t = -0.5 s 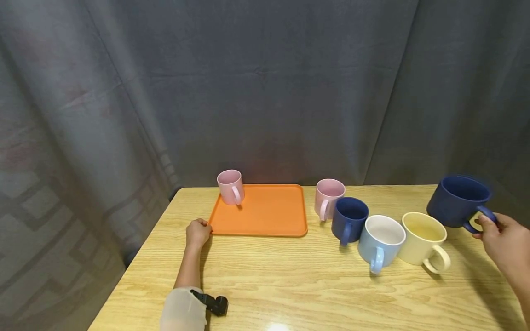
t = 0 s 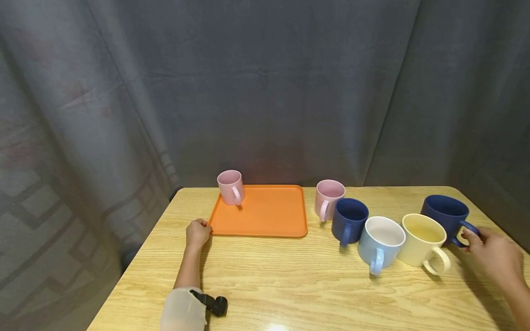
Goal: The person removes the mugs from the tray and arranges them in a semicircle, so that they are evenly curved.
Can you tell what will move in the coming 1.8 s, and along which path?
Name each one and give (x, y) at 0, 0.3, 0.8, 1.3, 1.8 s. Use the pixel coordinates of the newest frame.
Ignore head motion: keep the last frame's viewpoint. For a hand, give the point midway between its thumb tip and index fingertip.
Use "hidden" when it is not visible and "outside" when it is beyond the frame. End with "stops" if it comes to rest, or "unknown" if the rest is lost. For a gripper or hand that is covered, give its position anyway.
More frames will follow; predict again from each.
right hand: (479, 234) (475, 237) (474, 241) (472, 211) unknown

